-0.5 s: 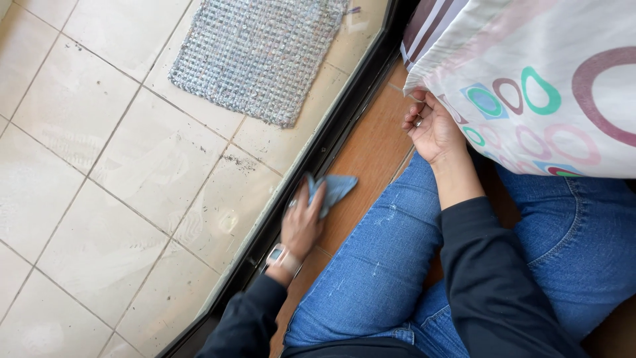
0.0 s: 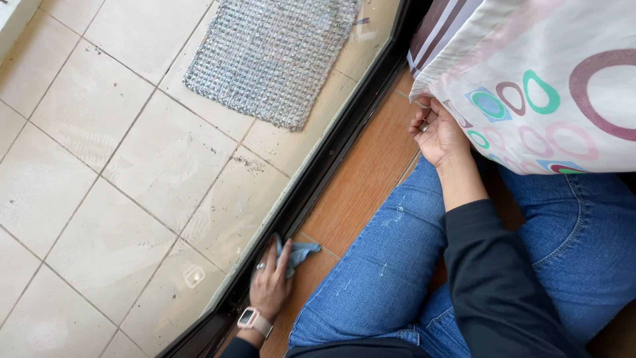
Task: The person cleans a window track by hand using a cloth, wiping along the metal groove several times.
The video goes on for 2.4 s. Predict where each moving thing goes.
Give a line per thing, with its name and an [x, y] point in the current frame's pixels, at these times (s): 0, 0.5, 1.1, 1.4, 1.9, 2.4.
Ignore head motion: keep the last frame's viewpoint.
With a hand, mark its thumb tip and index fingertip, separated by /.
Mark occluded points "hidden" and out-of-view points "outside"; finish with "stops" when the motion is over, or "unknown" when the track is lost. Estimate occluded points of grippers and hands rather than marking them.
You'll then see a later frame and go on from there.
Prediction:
blue cleaning cloth: [296, 254] [381, 120] [383, 120] [332, 197] [335, 190] [397, 93]
left hand: [291, 270]/[288, 242] [374, 129]/[385, 107] [368, 134]/[381, 114] [322, 219]/[325, 194] [326, 202]/[338, 173] [385, 102]/[405, 67]
right hand: [429, 99]/[424, 100] [441, 101]/[427, 101] [441, 98]/[424, 100] [440, 98]/[426, 100] [441, 95]/[427, 98] [444, 92]/[431, 94]

